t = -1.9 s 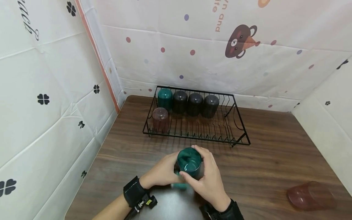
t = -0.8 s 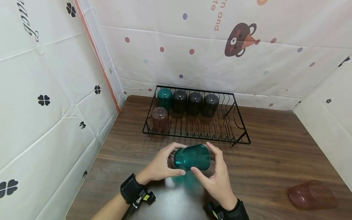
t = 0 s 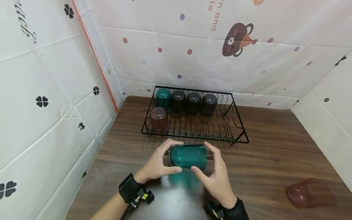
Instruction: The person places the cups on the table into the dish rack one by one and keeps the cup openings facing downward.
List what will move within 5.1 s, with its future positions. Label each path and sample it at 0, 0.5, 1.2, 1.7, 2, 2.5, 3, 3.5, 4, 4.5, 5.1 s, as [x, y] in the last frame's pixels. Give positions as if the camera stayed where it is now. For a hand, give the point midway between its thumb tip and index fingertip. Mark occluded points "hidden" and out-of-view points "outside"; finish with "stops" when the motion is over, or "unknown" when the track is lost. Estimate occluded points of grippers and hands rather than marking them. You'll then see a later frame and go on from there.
teal translucent cup: [188, 156] [185, 156] [183, 158] [183, 159] [183, 160] [184, 161] [186, 163] [186, 163] [183, 162] [182, 157] [180, 142]
left hand: [182, 156] [179, 153] [178, 153] [180, 154] [180, 155] [184, 158] [187, 161] [186, 162] [185, 160] [183, 155] [181, 140]
right hand: [200, 156] [197, 158] [190, 165] [186, 166] [185, 167] [183, 169] [183, 168] [184, 168] [197, 168] [264, 175] [306, 190]

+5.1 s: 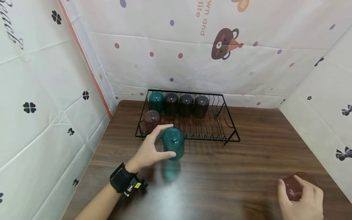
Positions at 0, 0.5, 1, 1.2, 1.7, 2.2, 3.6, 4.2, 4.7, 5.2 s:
teal translucent cup: [173, 143] [172, 134] [171, 123] [171, 119] [170, 114] [171, 117] [170, 125] stops
pink translucent cup: [299, 187] [298, 186] [299, 186] [299, 186] [299, 186] [300, 186] [291, 182] [271, 175] [248, 169] [220, 168]
left hand: [174, 141] [172, 130] [173, 119] [173, 115] [174, 109] [175, 115] [179, 123] [184, 153] [183, 163] [182, 163]
right hand: [294, 184] [303, 188] [300, 188] [301, 188] [300, 189] [299, 188] [296, 186] [274, 179] [249, 174] [220, 177]

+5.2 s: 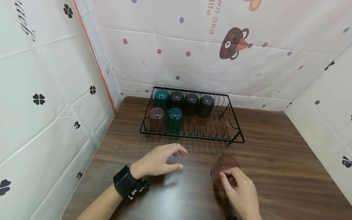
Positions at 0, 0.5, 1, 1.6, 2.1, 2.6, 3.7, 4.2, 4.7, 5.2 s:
pink translucent cup: [225, 168] [204, 170] [190, 169] [184, 168] [186, 169] [186, 168] [188, 162] [188, 162] [187, 162] [185, 161]
left hand: [186, 162] [186, 166] [183, 174] [186, 177] [185, 177] [186, 176] [186, 170] [187, 169] [185, 166] [182, 160]
right hand: [223, 177] [203, 181] [189, 183] [182, 183] [187, 169] [185, 169] [188, 161] [189, 161] [191, 162] [192, 163]

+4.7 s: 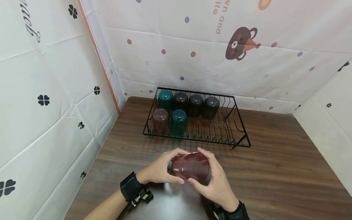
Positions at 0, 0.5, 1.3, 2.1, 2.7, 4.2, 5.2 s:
pink translucent cup: [191, 166] [189, 164] [188, 164] [186, 164] [188, 165] [198, 135] [201, 117]
left hand: [188, 169] [185, 163] [184, 162] [184, 162] [188, 164] [199, 131] [204, 112]
right hand: [195, 166] [196, 166] [194, 167] [188, 169] [185, 170] [222, 151] [221, 152]

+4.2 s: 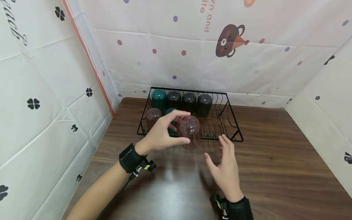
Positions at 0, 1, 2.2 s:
pink translucent cup: [189, 131] [193, 114] [194, 122]
left hand: [190, 128] [195, 109] [196, 121]

